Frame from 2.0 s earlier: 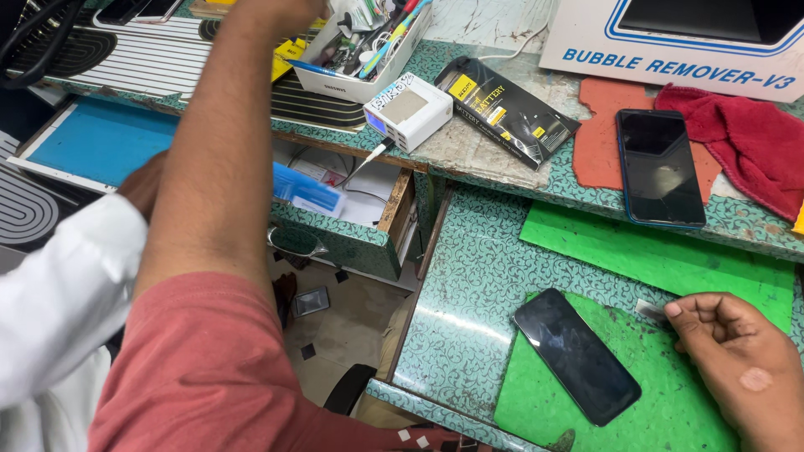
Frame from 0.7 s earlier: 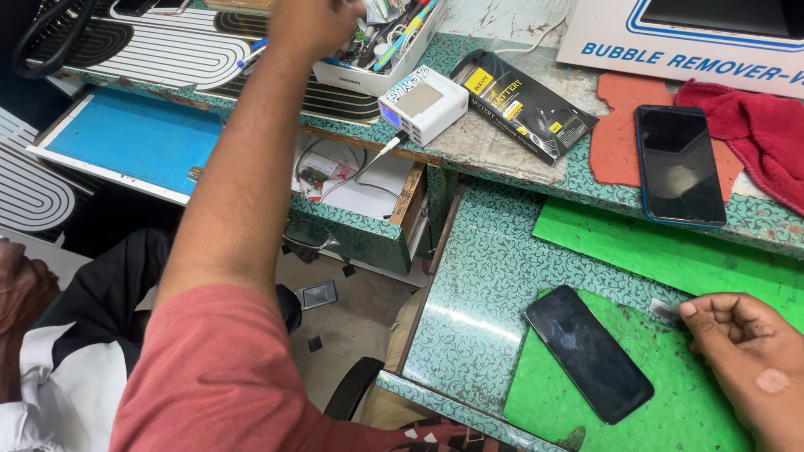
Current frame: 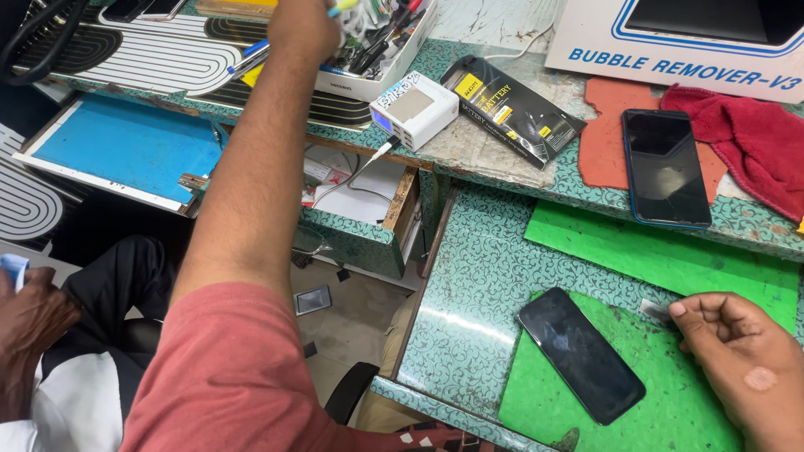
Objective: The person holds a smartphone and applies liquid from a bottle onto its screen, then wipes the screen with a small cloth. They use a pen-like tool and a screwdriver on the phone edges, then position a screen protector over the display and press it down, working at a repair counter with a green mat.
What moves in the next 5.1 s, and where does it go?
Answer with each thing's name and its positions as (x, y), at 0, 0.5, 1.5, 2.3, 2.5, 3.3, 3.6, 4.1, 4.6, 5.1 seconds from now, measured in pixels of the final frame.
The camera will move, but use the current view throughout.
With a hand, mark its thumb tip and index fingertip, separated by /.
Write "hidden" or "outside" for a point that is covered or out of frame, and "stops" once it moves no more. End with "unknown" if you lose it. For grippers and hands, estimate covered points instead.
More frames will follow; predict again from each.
dark blue smartphone: (580, 355) (580, 355) (580, 355) (568, 372) (567, 378) (605, 376) (600, 374) stops
black precision screwdriver: hidden hidden hidden (785, 362) (772, 379) outside outside outside outside (793, 399)
left hand: (344, 22)/(336, 4) (372, 49)/(368, 35) unknown
right hand: (680, 313)/(678, 310) (681, 313)/(680, 311) (678, 317)/(682, 316) (755, 374)/(774, 356) (749, 385)/(784, 365) (764, 417)/outside (737, 398)/outside (735, 390)/outside (729, 390)/outside (745, 404)/outside

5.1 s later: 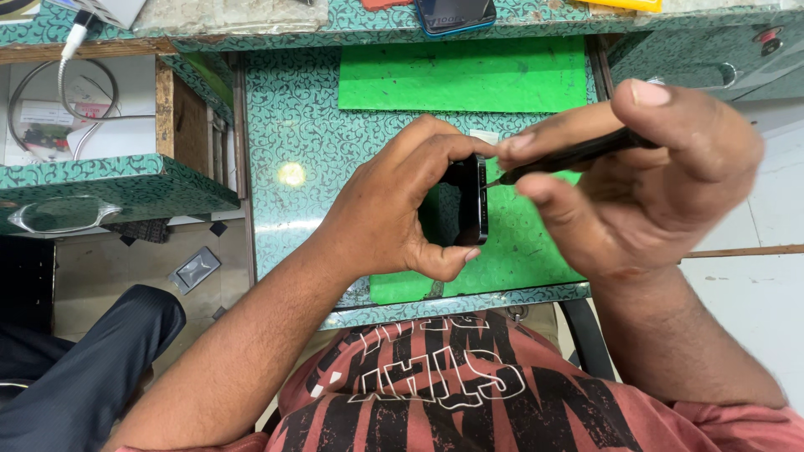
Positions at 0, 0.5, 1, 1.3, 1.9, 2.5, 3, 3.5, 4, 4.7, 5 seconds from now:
black precision screwdriver: (578, 153) (578, 152) (578, 139) (572, 134) (568, 128) (571, 127) (575, 123) (589, 121) (575, 116) (578, 119) (572, 131)
right hand: (550, 175)/(752, 73) (549, 169)/(697, 78) (547, 146)/(644, 65) (539, 154)/(625, 52) (557, 139)/(633, 27) (553, 144)/(629, 28) (532, 152)/(618, 24) (553, 142)/(646, 10) (549, 127)/(641, 17) (547, 133)/(641, 25) (541, 142)/(637, 37)

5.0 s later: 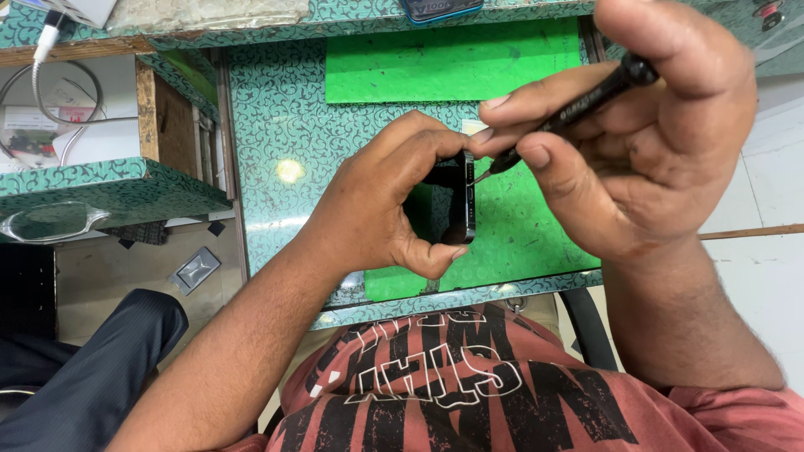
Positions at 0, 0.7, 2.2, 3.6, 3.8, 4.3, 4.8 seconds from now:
black precision screwdriver: (565, 118) (566, 140) (574, 106) (564, 155) (564, 160) (561, 157) (560, 152)
right hand: (533, 131)/(631, 16) (513, 172)/(596, 53) (529, 127)/outside (514, 176)/(594, 67) (523, 174)/(588, 87) (523, 176)/(590, 81) (523, 189)/(588, 64)

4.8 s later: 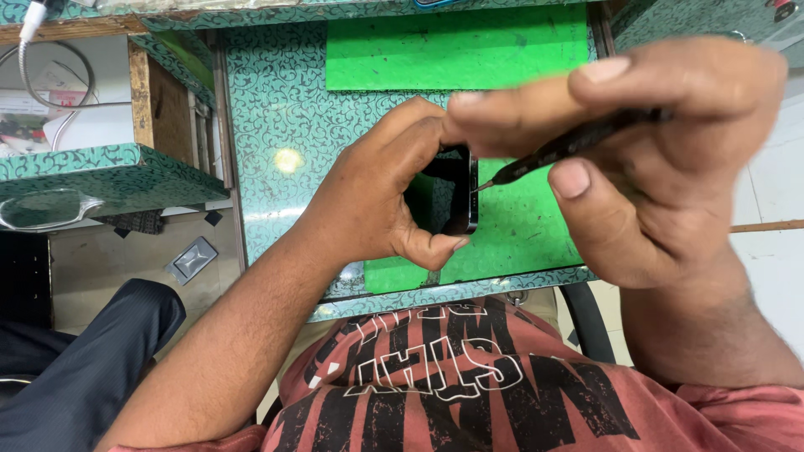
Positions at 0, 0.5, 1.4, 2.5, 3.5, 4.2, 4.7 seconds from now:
dark blue smartphone: (446, 191) (447, 188) (447, 187) (448, 188) (448, 187) (439, 174) (437, 155)
black precision screwdriver: (572, 143) (574, 129) (582, 123) (576, 114) (580, 114) (621, 93) (544, 139)
left hand: (462, 241)/(471, 137) (459, 243)/(475, 137) (462, 243)/(477, 138) (462, 242)/(479, 140) (462, 242)/(477, 139) (460, 223)/(462, 122) (449, 203)/(450, 90)
right hand: (531, 181)/(605, 50) (541, 145)/outside (590, 122)/outside (585, 121)/outside (588, 122)/outside (623, 87)/outside (495, 156)/(490, 147)

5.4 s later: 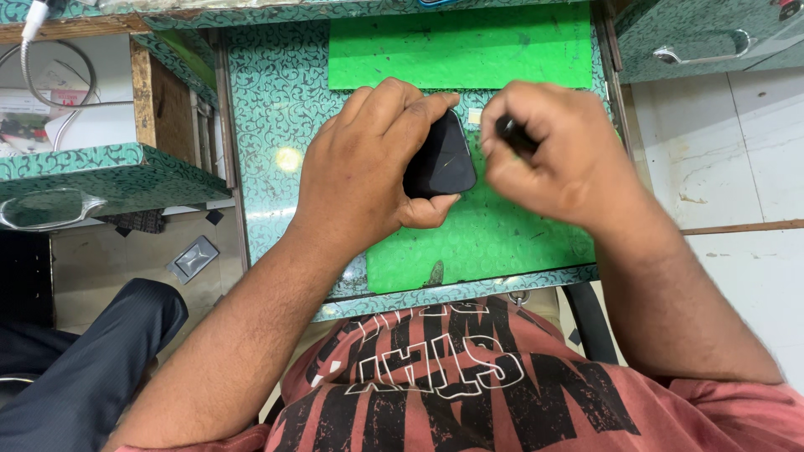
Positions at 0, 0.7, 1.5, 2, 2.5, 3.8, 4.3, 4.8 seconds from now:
dark blue smartphone: (440, 158) (423, 142) (420, 183) (399, 140) (400, 161) (408, 172) (430, 232) (431, 290)
black precision screwdriver: (518, 137) (535, 101) (534, 173) (689, 6) (555, 86) (531, 84) (576, 93) (521, 159)
left hand: (443, 205)/(450, 96) (434, 192)/(426, 87) (455, 211)/(456, 99) (457, 194)/(433, 66) (418, 186)/(425, 116) (423, 199)/(439, 106) (469, 257)/(477, 184) (418, 278)/(491, 231)
right hand: (498, 148)/(502, 136) (519, 117)/(517, 107) (456, 174)/(454, 152) outside (560, 100)/(523, 76) (511, 118)/(484, 95) (524, 140)/outside (466, 204)/(573, 52)

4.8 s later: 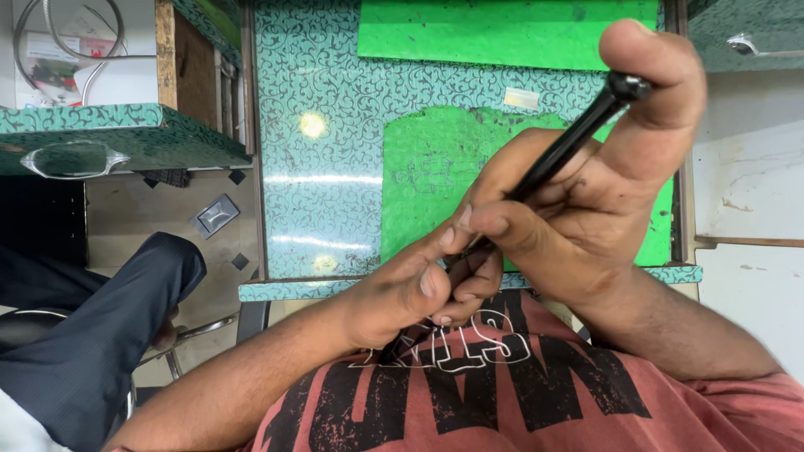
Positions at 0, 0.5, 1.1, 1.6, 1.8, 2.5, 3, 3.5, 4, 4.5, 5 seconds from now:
dark blue smartphone: (440, 289) (430, 298) (421, 294) (422, 295) (421, 292) (418, 303) (415, 307) stops
black precision screwdriver: (555, 161) (525, 157) (510, 168) (524, 162) (512, 153) (501, 159) (493, 159) (494, 168) (493, 172) (493, 176) (486, 171)
left hand: (427, 279)/(511, 231) (419, 247)/(485, 241) (409, 245)/(488, 265) (410, 229)/(474, 285) (404, 218)/(471, 288) (395, 217)/(470, 297) (394, 222)/(459, 307) (388, 238)/(466, 302) (389, 243)/(479, 280) (392, 251)/(470, 313) (388, 248)/(466, 310)
right hand: (488, 203)/(635, 42) (485, 177)/(591, 57) (483, 187)/(565, 80) (481, 190)/(580, 72) (475, 177)/(569, 68) (468, 178)/(545, 75) (460, 181)/(534, 74) (469, 189)/(540, 82) (469, 184)/(544, 82) (479, 186)/(546, 88) (471, 184)/(541, 85)

